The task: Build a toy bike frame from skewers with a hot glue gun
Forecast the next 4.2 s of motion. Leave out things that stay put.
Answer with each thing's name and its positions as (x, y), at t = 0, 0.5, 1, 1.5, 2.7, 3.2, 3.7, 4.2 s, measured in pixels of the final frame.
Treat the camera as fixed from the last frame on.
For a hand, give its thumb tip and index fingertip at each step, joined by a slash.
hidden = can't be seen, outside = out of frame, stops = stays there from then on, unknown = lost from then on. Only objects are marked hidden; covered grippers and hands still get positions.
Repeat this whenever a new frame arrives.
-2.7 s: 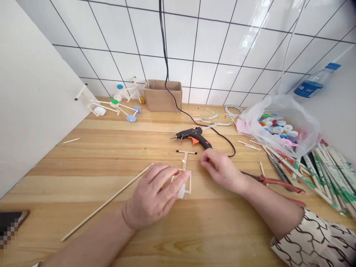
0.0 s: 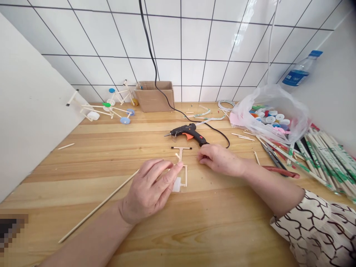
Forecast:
right hand: (203, 162)/(201, 164) (200, 154)/(201, 154) (201, 152)/(201, 155) (204, 145)/(199, 147) (217, 150)/(214, 153) (216, 146)/(219, 151) (236, 138)/(235, 136) (216, 157)/(217, 160)

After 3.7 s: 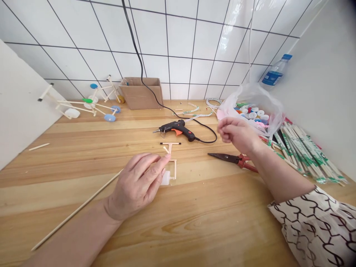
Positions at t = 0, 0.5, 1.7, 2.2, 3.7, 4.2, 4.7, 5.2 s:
right hand: (221, 130)/(220, 129) (205, 151)/(205, 154) (235, 146)/(231, 147) (234, 148)/(232, 152) unknown

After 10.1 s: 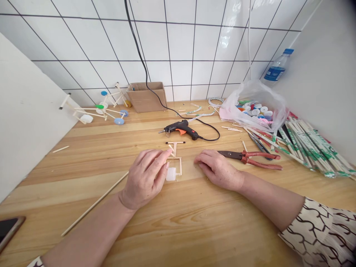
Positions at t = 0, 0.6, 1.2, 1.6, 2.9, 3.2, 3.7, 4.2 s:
right hand: (201, 163)/(195, 167) (201, 163)/(195, 166) (198, 160)/(194, 163) (174, 146)/(170, 144) (171, 147)/(168, 150) stops

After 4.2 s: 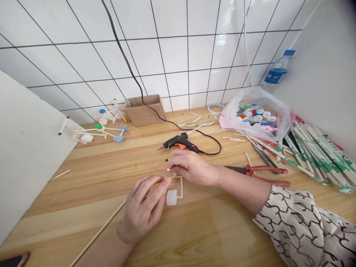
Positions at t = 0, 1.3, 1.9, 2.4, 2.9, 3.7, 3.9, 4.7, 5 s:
left hand: (160, 188)/(170, 181) (161, 188)/(172, 180) (160, 188)/(167, 177) (154, 178)/(157, 169) (157, 177)/(158, 169) (158, 177)/(159, 169) (158, 177)/(159, 169) (160, 177)/(161, 170) (164, 172)/(166, 169)
right hand: (170, 168)/(168, 173) (171, 169)/(167, 173) (173, 166)/(168, 168) (186, 158)/(183, 160) (183, 159)/(182, 158) (183, 157)/(183, 155) (183, 157)/(183, 155) (184, 155)/(184, 156) (184, 154)/(183, 156)

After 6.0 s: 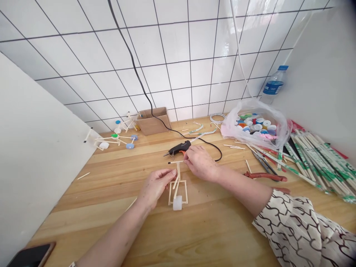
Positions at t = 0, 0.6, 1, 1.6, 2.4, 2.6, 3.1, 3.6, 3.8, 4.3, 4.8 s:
wooden skewer bike frame with white cap wheel: (179, 179) (178, 179) (177, 179) (174, 181) (171, 172) (173, 172) (170, 170) (168, 169) (168, 169) (167, 170) (174, 182)
left hand: (180, 170)/(179, 176) (182, 169)/(179, 174) (181, 170)/(178, 173) (178, 169)/(174, 174) (171, 164)/(171, 166) (171, 165)/(172, 165) (168, 165)/(169, 165) (165, 162)/(165, 163) (165, 162)/(166, 163) (164, 161)/(165, 162) (175, 169)/(176, 172)
right hand: (186, 160)/(186, 161) (185, 160)/(185, 161) (185, 158)/(183, 157) (187, 162)/(181, 156) (178, 167)/(178, 161) (177, 168)/(177, 162) (175, 175)/(184, 176) (182, 189)/(190, 191) (182, 189)/(190, 192) (174, 177)/(185, 183) (176, 170)/(175, 169)

